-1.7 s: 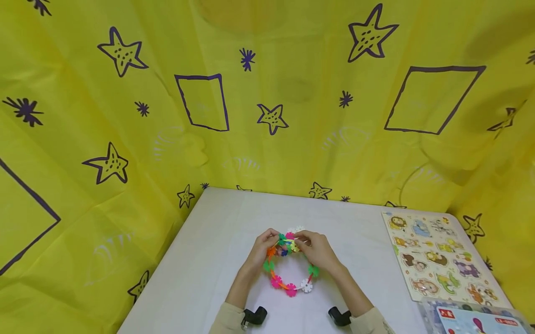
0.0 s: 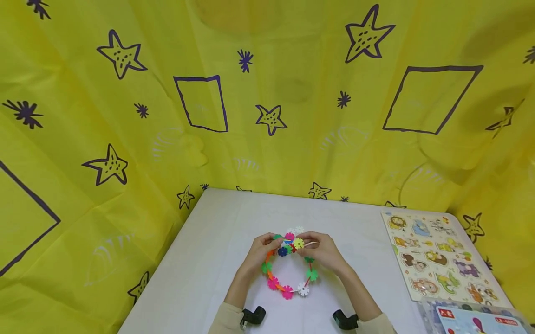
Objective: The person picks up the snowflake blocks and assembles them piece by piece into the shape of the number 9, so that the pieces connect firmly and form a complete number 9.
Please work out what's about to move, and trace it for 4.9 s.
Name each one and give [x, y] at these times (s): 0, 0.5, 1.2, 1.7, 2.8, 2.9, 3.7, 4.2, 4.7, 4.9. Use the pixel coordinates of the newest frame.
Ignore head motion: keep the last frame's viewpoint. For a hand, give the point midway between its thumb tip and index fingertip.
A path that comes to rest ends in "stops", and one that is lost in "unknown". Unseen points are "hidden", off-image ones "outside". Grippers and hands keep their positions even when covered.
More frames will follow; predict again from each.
right hand: [301, 246] [301, 244] [302, 241] [303, 242] [305, 238] [306, 236] [307, 233] [306, 228] [301, 226] [298, 226]

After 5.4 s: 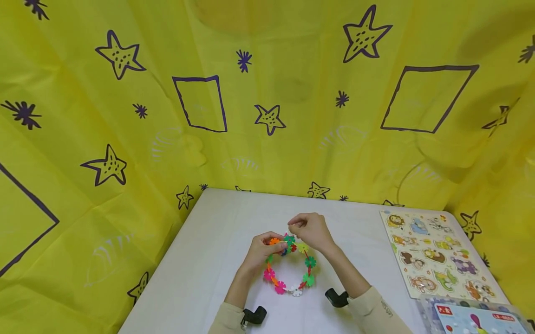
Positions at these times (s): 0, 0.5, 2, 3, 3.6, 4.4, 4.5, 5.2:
multicolored snowflake block ring: [289, 265] [289, 266] [287, 270] [284, 272] [281, 271] [281, 273] stops
white snowflake block: [289, 229] [287, 233] [288, 236] [288, 236] stops
red snowflake block: [293, 249] [293, 249] hidden hidden hidden [289, 230] stops
right hand: [293, 228] [288, 231] [290, 234] [294, 231] [301, 247] [295, 230] [294, 228] [289, 228]

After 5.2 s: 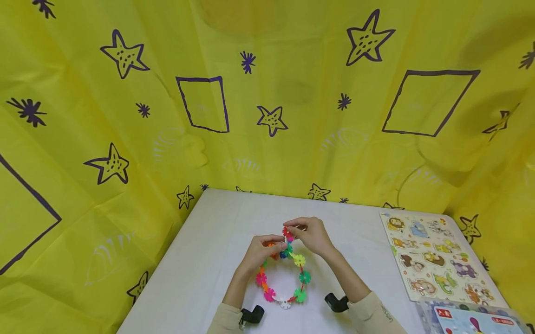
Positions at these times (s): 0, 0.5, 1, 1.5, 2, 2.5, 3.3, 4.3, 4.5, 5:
right hand: [290, 229] [288, 232] [287, 235] [291, 231] [294, 252] [297, 253] [295, 229] [292, 228] stops

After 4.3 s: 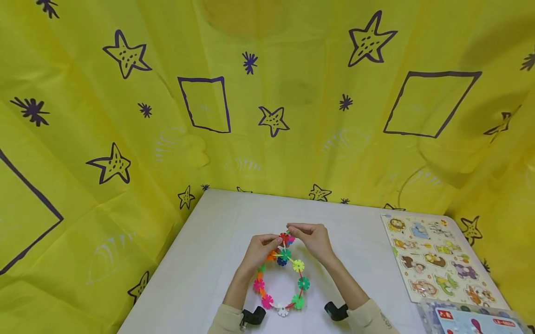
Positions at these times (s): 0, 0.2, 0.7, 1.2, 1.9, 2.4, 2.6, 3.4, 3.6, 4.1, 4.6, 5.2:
pink snowflake block: [291, 238] [291, 238] [291, 238] [291, 238] [291, 239] [292, 235] [295, 230] [294, 226] [293, 226] [292, 228] stops
right hand: [293, 228] [291, 229] [290, 230] [295, 230] [295, 241] [298, 235] [301, 230] [299, 223] stops

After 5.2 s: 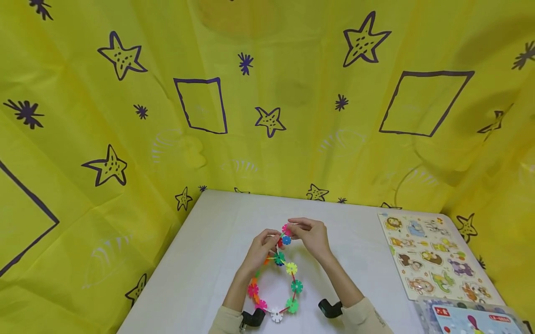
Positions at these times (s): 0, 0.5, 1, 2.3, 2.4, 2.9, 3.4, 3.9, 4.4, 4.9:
dark blue snowflake block: [280, 263] [280, 263] [281, 262] [290, 227] [290, 227] [289, 228] [288, 231] [285, 228] [286, 230] [286, 224]
right hand: [293, 224] [286, 253] [288, 258] [296, 229] [296, 228] [294, 230] [292, 233] [291, 232] [290, 243] [295, 238]

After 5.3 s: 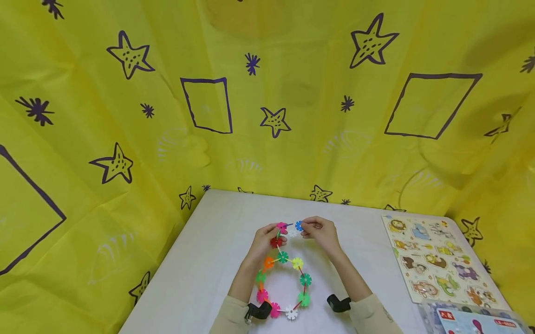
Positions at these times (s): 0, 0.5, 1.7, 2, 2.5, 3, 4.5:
right hand: [306, 225] [305, 223] [302, 225] [304, 227] [298, 234] [300, 237] [301, 233]

